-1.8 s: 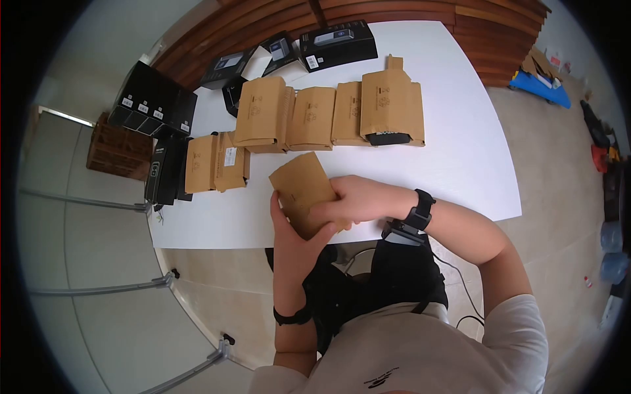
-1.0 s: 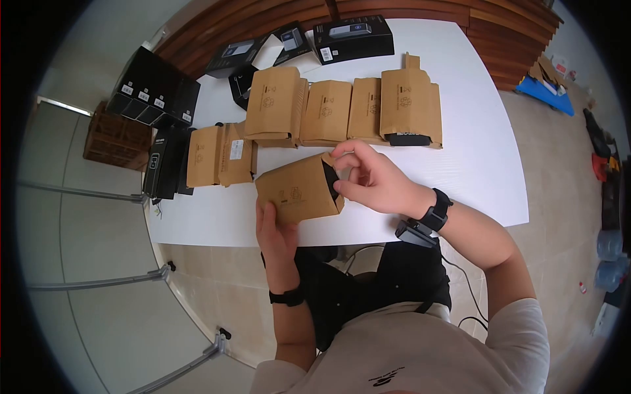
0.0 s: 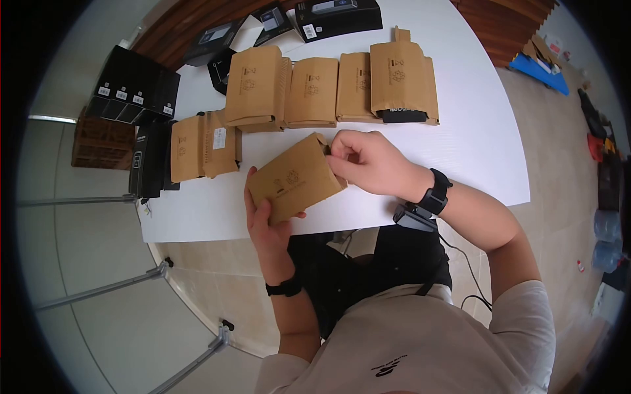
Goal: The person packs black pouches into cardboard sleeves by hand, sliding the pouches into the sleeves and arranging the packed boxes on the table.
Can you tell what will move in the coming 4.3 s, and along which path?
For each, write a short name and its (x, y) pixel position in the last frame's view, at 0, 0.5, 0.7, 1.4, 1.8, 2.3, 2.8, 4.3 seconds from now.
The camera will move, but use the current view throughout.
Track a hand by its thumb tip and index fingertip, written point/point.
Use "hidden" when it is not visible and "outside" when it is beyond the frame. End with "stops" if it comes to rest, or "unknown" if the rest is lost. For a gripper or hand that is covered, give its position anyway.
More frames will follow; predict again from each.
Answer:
brown cardboard sleeve with recycling marks: (295, 178) (299, 185) (300, 192) (295, 184) (296, 185) (282, 179) (271, 179) (287, 184)
black fabric pouch: hidden hidden hidden hidden hidden (317, 153) (323, 142) (354, 166)
left hand: (264, 200)/(256, 167) (264, 206)/(259, 167) (262, 206)/(258, 169) (262, 204)/(256, 167) (261, 203)/(258, 167) (248, 205)/(247, 175) (240, 207)/(239, 177) (250, 209)/(246, 173)
right hand: (331, 167)/(338, 162) (338, 145)/(349, 154) (339, 143)/(340, 149) (334, 186)/(319, 154) (337, 186)/(323, 154) (331, 163)/(322, 135) (352, 123)/(341, 114) (332, 142)/(325, 134)

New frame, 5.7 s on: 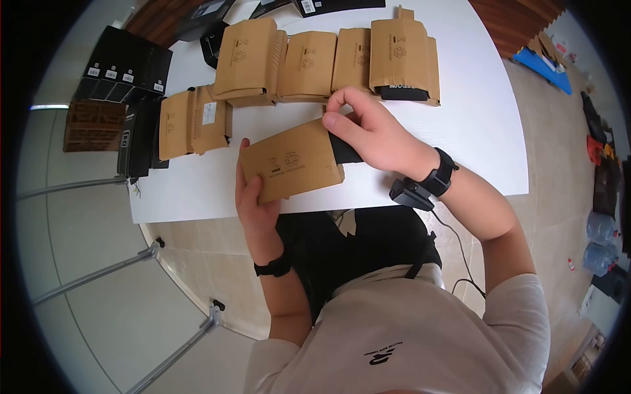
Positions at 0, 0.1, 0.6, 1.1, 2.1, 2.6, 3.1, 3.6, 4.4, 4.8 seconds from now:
brown cardboard sleeve with recycling marks: (291, 162) (289, 162) (274, 156) (284, 155) (275, 157) (279, 156) (282, 155) (277, 158) (286, 157) (284, 144)
black fabric pouch: (344, 150) (342, 150) (316, 130) (320, 130) (308, 140) (310, 138) (313, 139) (308, 142) (320, 156) hidden
left hand: (249, 176)/(247, 142) (253, 178)/(252, 142) (238, 179)/(235, 146) (247, 173)/(243, 144) (238, 172)/(250, 149) (243, 170)/(261, 152) (245, 171)/(260, 150) (241, 171)/(253, 149) stops
right hand: (328, 123)/(329, 119) (327, 123)/(325, 116) (325, 123)/(318, 113) (322, 134)/(323, 121) (320, 168)/(312, 129) (323, 138)/(316, 127) (325, 139)/(328, 133) (324, 162)/(319, 143) (324, 155)/(321, 147) (322, 150)/(315, 136)

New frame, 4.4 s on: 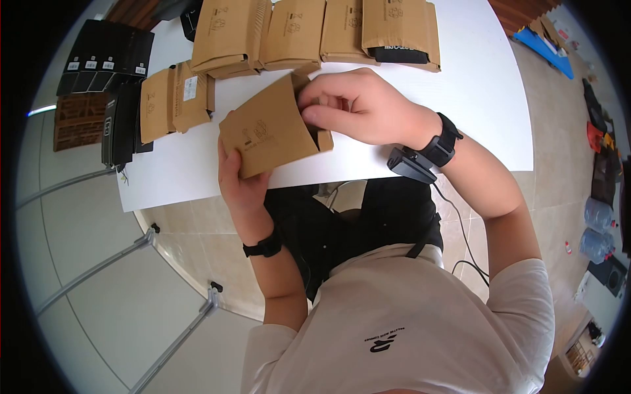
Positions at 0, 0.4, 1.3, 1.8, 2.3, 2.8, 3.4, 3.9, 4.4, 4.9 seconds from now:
brown cardboard sleeve with recycling marks: (270, 127) (267, 111) (280, 107) (295, 121) (289, 74) (328, 3) (324, 10) stops
black fabric pouch: (307, 122) hidden hidden hidden hidden (330, 38) (322, 45) stops
brown cardboard sleeve with recycling marks: (225, 30) (225, 30) (225, 30) (225, 30) (225, 30) (225, 30) (225, 30) (227, 20) (213, 124) (260, 132)
black fabric pouch with cord: hidden hidden hidden hidden hidden hidden hidden hidden (220, 63) (278, 90)
left hand: (229, 151)/(235, 119) (228, 152)/(237, 122) outside (261, 178)/(256, 152) (266, 120)/(283, 115) (328, 14)/(322, 37) (229, 50)/(205, 45) (250, 43)/(197, 24) (223, 166)/(187, 125) (261, 178)/(232, 123)
right hand: (311, 121)/(308, 112) (308, 115)/(301, 101) (317, 83)/(309, 84) (329, 84)/(318, 71) (393, 2)/outside outside outside outside (400, 10)/(386, 15) (311, 92)/(298, 78)

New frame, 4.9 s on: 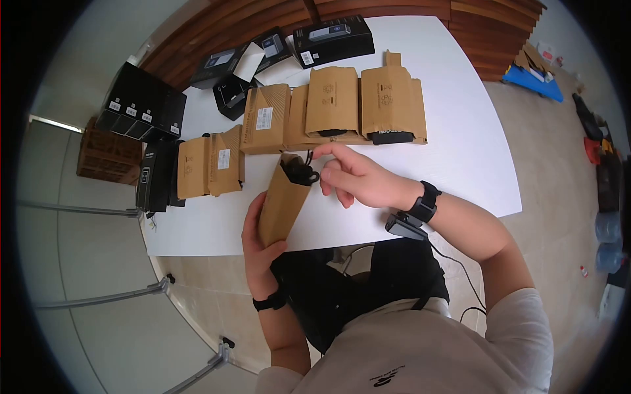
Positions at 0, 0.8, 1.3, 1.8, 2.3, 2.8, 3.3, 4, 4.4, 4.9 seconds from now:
brown cardboard sleeve with recycling marks: (284, 203) (292, 201) (293, 206) (298, 203) (287, 210) (279, 213) (274, 211) (239, 202) (253, 209) (278, 213)
black fabric pouch with cord: (300, 171) (322, 178) (325, 183) (325, 168) (326, 186) (319, 196) (317, 183) (310, 167) (313, 173) (325, 196)
left hand: (286, 241)/(262, 195) (285, 235)/(256, 191) (281, 247)/(258, 196) (297, 251)/(270, 190) (258, 254)/(251, 195) (252, 242)/(244, 197) (249, 246)/(232, 202) (215, 236)/(220, 206) (226, 242)/(224, 206) (242, 234)/(243, 197)
right hand: (325, 175)/(314, 163) (325, 190)/(311, 172) (328, 199)/(311, 179) (324, 182)/(330, 185) (324, 204)/(311, 190) (327, 215)/(311, 194) (320, 184)/(309, 168) (341, 140)/(320, 145) (341, 142)/(321, 150) (320, 174)/(308, 179)

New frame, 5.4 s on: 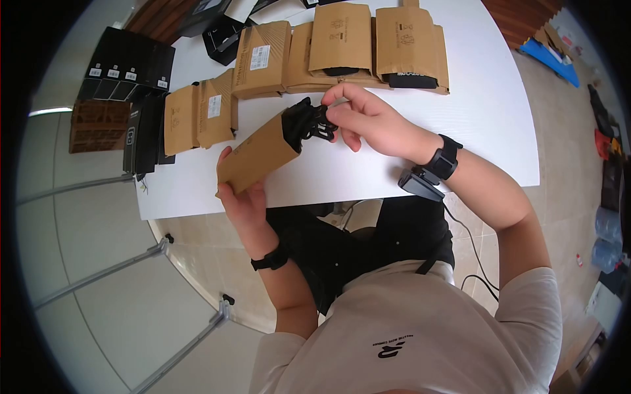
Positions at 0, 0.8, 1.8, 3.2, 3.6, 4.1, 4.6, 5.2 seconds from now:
brown cardboard sleeve with recycling marks: (257, 155) (260, 154) (270, 161) (246, 100) (323, 15) (339, 17) stops
black fabric pouch with cord: (306, 122) (298, 136) (310, 143) hidden hidden hidden hidden hidden
left hand: (211, 186)/(229, 147) (219, 189)/(227, 148) (237, 199)/(237, 150) (227, 169)/(201, 132) (345, 43)/(281, 24) (368, 65)/(316, 22) (273, 44)/(254, 32) (268, 50)/(242, 40)
right hand: (329, 115)/(322, 111) (323, 157)/(325, 152) (327, 155)/(328, 148) (338, 132)/(320, 128) (342, 131)/(329, 131) (339, 132)/(328, 135) stops

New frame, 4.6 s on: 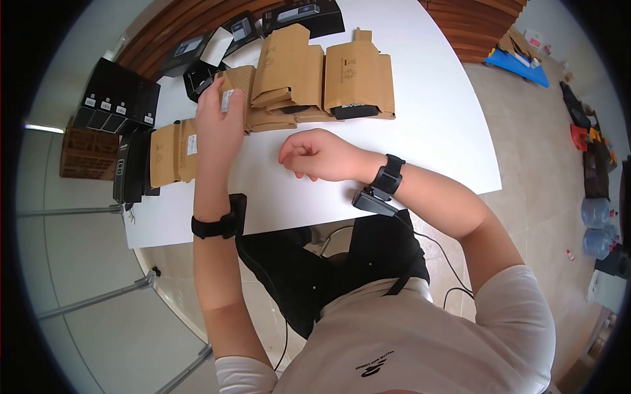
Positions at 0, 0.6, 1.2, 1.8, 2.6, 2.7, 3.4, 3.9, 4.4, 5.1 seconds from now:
striped cardboard sleeve with white label: (237, 94) (237, 94) (231, 91) (250, 197) (257, 193) (254, 192) (245, 193) (207, 203) (243, 199) (250, 197)
black MSC-20E pouch: hidden hidden hidden (271, 171) (283, 171) (282, 171) (278, 163) (283, 152) (285, 152) (275, 174)
left hand: (236, 91)/(221, 80) (233, 96)/(213, 86) (240, 111)/(206, 96) (246, 229)/(222, 188) (262, 223)/(226, 177) (261, 221)/(224, 180) (255, 220)/(220, 182) (210, 220)/(197, 191) (251, 229)/(220, 185) (255, 229)/(227, 185)
right hand: (289, 164)/(284, 168) (288, 163)/(285, 168) (289, 159)/(286, 163) (285, 170)/(269, 150) (291, 188)/(281, 166) (291, 186)/(280, 161) (288, 150)/(282, 145) (324, 110)/(289, 115) (313, 114)/(290, 120) (279, 167)/(269, 160)

